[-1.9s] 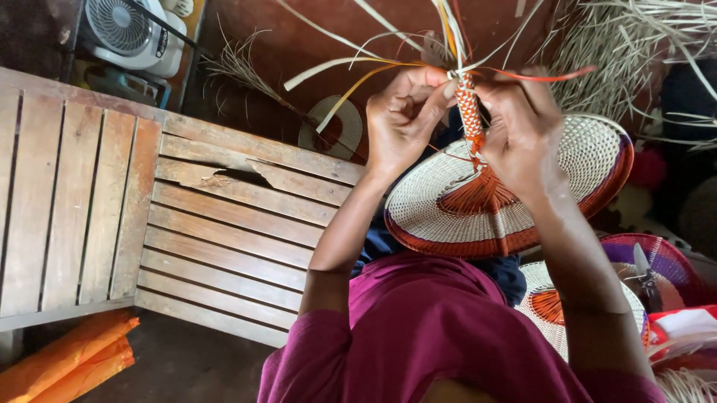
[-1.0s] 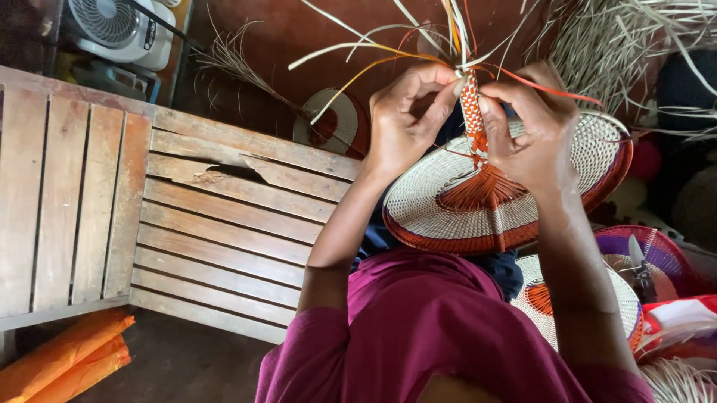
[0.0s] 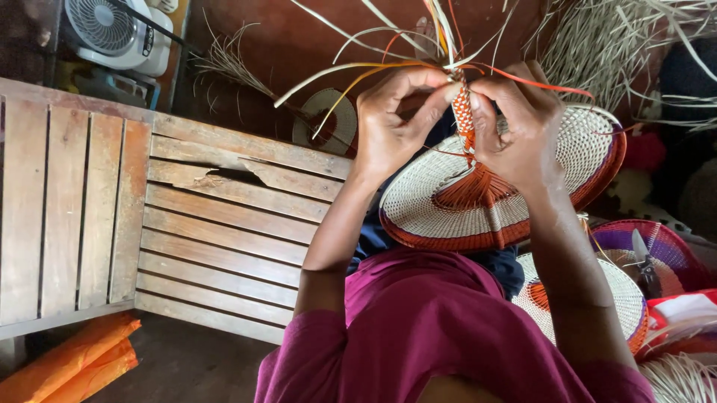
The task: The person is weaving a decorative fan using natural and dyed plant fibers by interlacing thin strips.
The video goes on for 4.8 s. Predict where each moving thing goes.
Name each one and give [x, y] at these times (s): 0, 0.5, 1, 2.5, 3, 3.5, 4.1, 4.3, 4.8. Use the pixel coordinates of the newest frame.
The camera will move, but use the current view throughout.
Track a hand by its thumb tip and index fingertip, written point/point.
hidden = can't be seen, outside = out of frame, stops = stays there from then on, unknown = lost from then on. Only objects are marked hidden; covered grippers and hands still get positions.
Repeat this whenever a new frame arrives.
cream and orange woven fan with long loose strips: [492, 176] [496, 179] [496, 181] [605, 140] [538, 173] [515, 157] [521, 154] [519, 157] [528, 159]
left hand: [451, 90]/[446, 81] [465, 95]/[457, 83] [468, 94]/[462, 87] [586, 84]/[523, 80] [537, 130]/[526, 88] [534, 109]/[541, 80] [549, 109]/[567, 72] [546, 113]/[555, 97] [566, 114]/[570, 95]
right hand: [486, 90]/[474, 96] [467, 96]/[486, 89] [482, 111]/[478, 117] [691, 346]/[696, 340] outside [648, 169]/[663, 151] [565, 105]/[556, 100] [564, 101]/[565, 96] [567, 83]/[570, 88]

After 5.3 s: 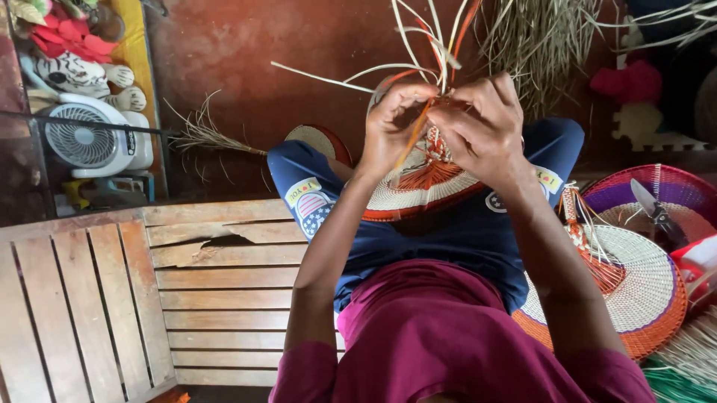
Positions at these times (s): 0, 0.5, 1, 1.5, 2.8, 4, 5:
cream and orange woven fan with long loose strips: [432, 172] [428, 179] [433, 178] [432, 177] [440, 186] stops
left hand: [436, 115]/[435, 93] [433, 117]/[435, 104] [433, 112]/[436, 106] [440, 117]/[444, 104] [442, 145]/[448, 127] [446, 146]/[446, 138] [445, 152]/[444, 131]
right hand: [438, 106]/[437, 109] [455, 107]/[449, 113] [439, 107]/[447, 95] [445, 124]/[449, 118] [460, 139]/[464, 137] [467, 137]/[454, 137] [464, 127]/[455, 117]

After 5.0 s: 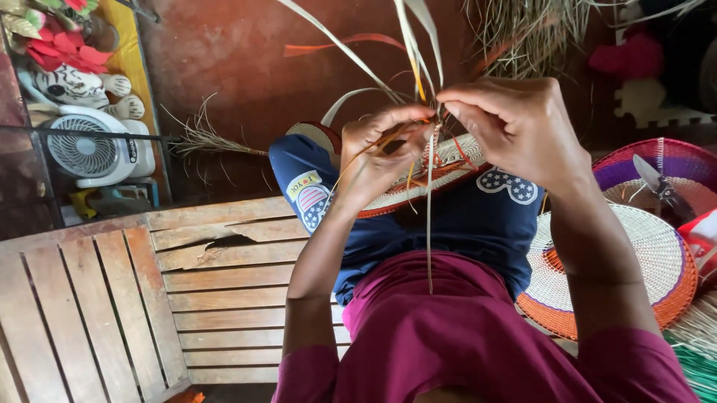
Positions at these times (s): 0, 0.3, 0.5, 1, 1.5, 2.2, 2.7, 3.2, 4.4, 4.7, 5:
cream and orange woven fan with long loose strips: [427, 168] [428, 168] [430, 166] [432, 169] [434, 164] [435, 166] [433, 166] [430, 165] [435, 167] [440, 172] [445, 172]
left hand: [433, 133]/[430, 112] [408, 129]/[419, 116] [430, 137]/[427, 121] [434, 138]/[428, 115] [436, 135]/[426, 113] [439, 137]/[433, 119] [438, 138]/[434, 119] [432, 127]/[435, 117] [441, 123]/[442, 109] [441, 129]/[440, 118] [445, 127]/[444, 123]
right hand: [449, 105]/[439, 96] [447, 108]/[437, 103] [432, 122]/[447, 103] [442, 103]/[447, 98] [435, 108]/[444, 111] [443, 97]/[470, 120] [440, 116]/[444, 112] [445, 106]/[453, 94] [450, 141]/[448, 126] [454, 134]/[452, 135] [454, 144]/[452, 150]

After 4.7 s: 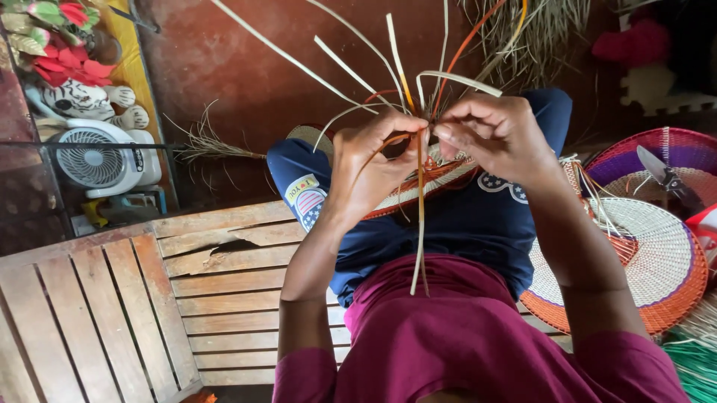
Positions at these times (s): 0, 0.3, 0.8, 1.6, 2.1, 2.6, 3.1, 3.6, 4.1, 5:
cream and orange woven fan with long loose strips: [428, 177] [432, 177] [430, 173] [426, 171] [423, 172] [421, 171] [410, 172] [414, 173] [426, 176] [419, 184]
left hand: [426, 134]/[424, 124] [430, 132]/[428, 128] [424, 136]/[426, 132] [428, 136]/[429, 130] [426, 138]/[438, 132] [456, 102]/[416, 124] [447, 98]/[436, 121] [445, 118]/[444, 118] [447, 137]/[451, 130] [415, 132]/[415, 124]
right hand: [441, 137]/[439, 139] [440, 149]/[439, 154] [465, 118]/[456, 123] [444, 153]/[440, 154] [450, 146]/[445, 138] [440, 138]/[456, 121] [439, 116]/[445, 115] [445, 148]/[439, 148] [489, 156]/[468, 138] [423, 126]/[424, 118]

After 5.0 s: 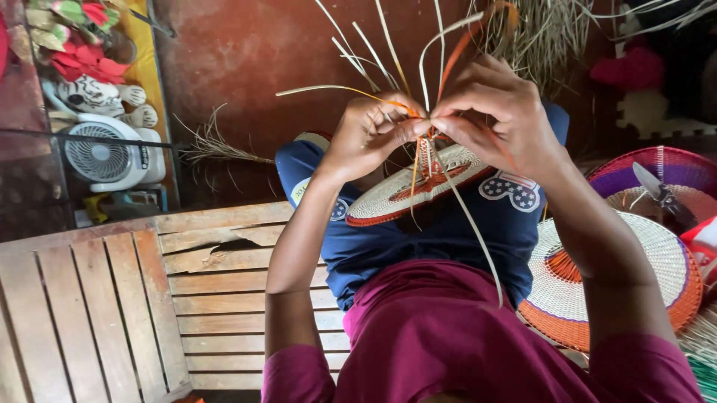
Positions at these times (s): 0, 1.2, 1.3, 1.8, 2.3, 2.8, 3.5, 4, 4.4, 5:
cream and orange woven fan with long loose strips: [428, 178] [427, 180] [427, 180] [425, 180] [430, 183] [431, 185] [425, 189] [420, 194] stops
left hand: [426, 129]/[427, 122] [428, 132]/[430, 123] [431, 135]/[432, 125] [433, 145]/[436, 131] [444, 149]/[453, 134] [447, 152]/[447, 149] [437, 180]/[435, 176] [438, 178]/[441, 170] [443, 177]/[447, 171] [453, 177]/[453, 170]
right hand: [435, 122]/[436, 116] [455, 165]/[437, 163] [447, 169]/[427, 172] [455, 155]/[448, 144] [455, 165]/[456, 169] [470, 152]/[471, 157] [446, 214]/[412, 178] [487, 183]/[475, 179] [445, 186]/[436, 187] [450, 155]/[443, 150]

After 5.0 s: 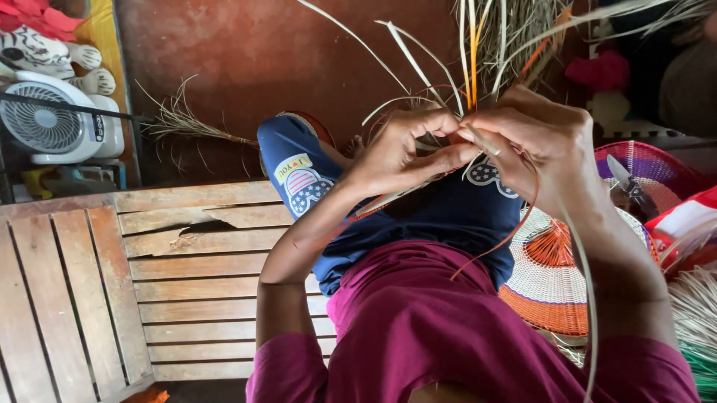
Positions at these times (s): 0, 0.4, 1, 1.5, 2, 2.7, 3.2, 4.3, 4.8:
cream and orange woven fan with long loose strips: [437, 171] [437, 169] [437, 170] [436, 164] [433, 158] [435, 153] stops
left hand: [470, 152]/[470, 144] [474, 152]/[462, 152] [467, 144]/[455, 149] [454, 130]/[451, 131] [449, 116]/[441, 123] [462, 129]/[447, 136] [465, 130]/[447, 137] [466, 138]/[458, 142] [452, 139]/[441, 140]
right hand: [472, 127]/[465, 122] [484, 123]/[485, 122] [481, 123]/[481, 114] [468, 124]/[474, 122] [468, 135]/[460, 141] [460, 113]/[464, 105] [463, 120]/[466, 113] [466, 123]/[469, 120] [464, 134]/[468, 132]

